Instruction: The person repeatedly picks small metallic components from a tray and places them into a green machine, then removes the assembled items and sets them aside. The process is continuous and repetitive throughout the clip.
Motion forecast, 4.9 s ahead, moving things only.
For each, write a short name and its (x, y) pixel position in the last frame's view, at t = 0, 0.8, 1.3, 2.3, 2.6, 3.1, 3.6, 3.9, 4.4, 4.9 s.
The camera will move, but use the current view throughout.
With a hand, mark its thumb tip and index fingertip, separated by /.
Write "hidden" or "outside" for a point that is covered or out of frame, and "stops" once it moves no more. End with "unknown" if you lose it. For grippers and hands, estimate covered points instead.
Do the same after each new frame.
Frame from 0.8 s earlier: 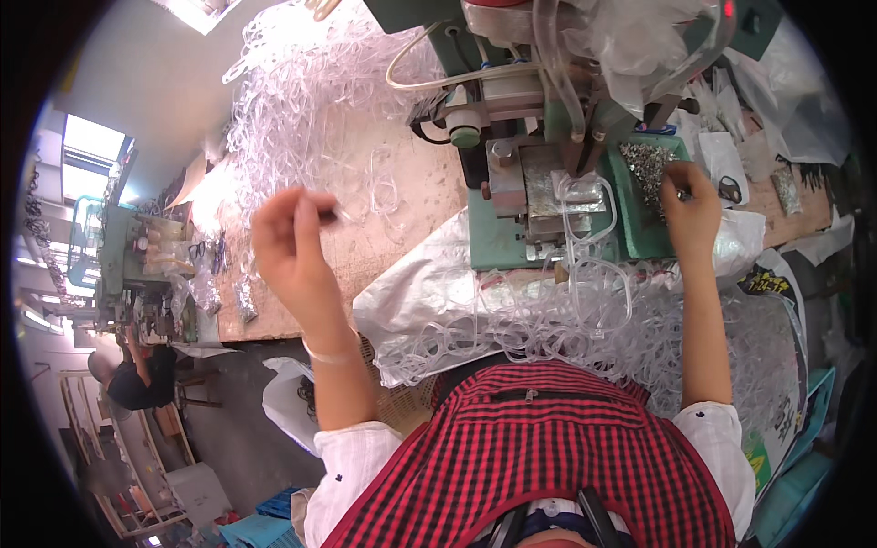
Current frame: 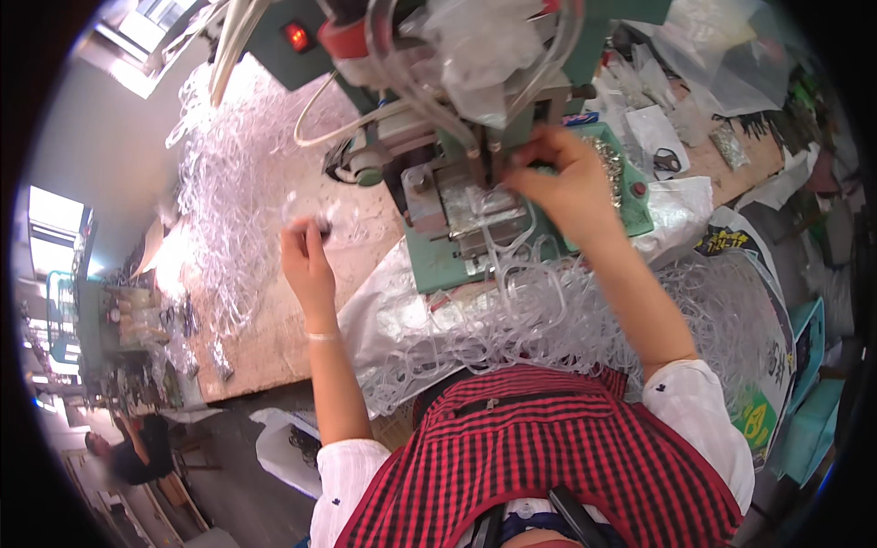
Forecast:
clear plastic eyeglass frame: (333, 219) (518, 251) (530, 253) (512, 253) (512, 253) (512, 253) hidden hidden hidden hidden
clear plastic eyeglass frame: hidden hidden hidden hidden (344, 229) (331, 227) (485, 247) (517, 247) stops
clear plastic eyeglass frame: hidden hidden hidden hidden hidden hidden (364, 233) (364, 233) (364, 233) (343, 234)
left hand: (313, 225)/(315, 223) (488, 278)/(495, 273) (502, 279)/(506, 270) (329, 234)/(332, 222) (335, 223)/(333, 208) (322, 238)/(319, 235) (466, 267)/(463, 259) (495, 267)/(509, 270) (285, 296)/(279, 282) (342, 235)/(342, 232)
right hand: (509, 176)/(514, 143) (586, 186)/(592, 169) (606, 158)/(612, 153) (579, 172)/(577, 163) (607, 209)/(604, 198) (501, 184)/(509, 140) (549, 185)/(542, 157) (584, 177)/(588, 171) (594, 176)/(598, 170) (617, 206)/(617, 195)

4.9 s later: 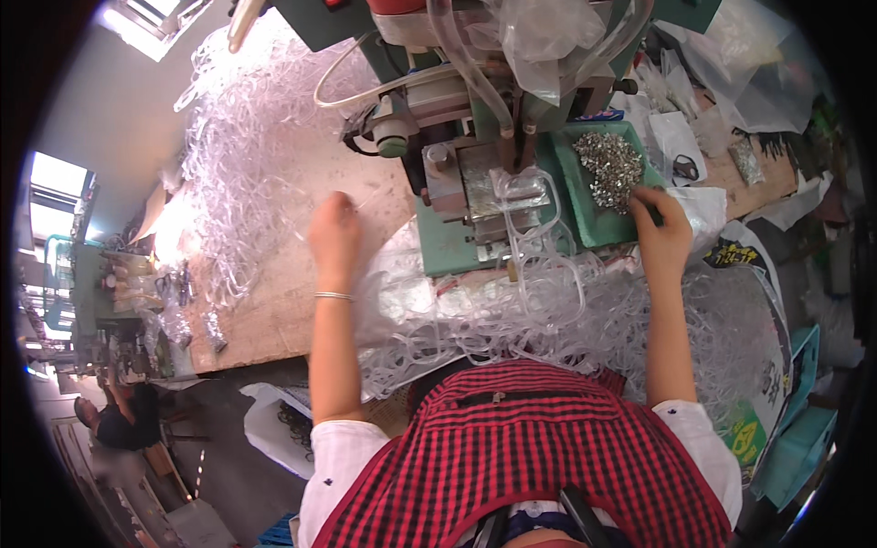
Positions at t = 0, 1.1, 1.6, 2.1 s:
clear plastic eyeglass frame: (349, 208) (350, 132) hidden hidden
bunch of clear eyeglass frames: (500, 329) (500, 329) (516, 324) (658, 333)
left hand: (348, 209)/(348, 206) (320, 159)/(317, 133) (398, 369)/(398, 367) (647, 378)/(649, 370)
right hand: (635, 205)/(636, 195) (512, 183)/(537, 117) (603, 333)/(613, 288) (727, 380)/(731, 366)

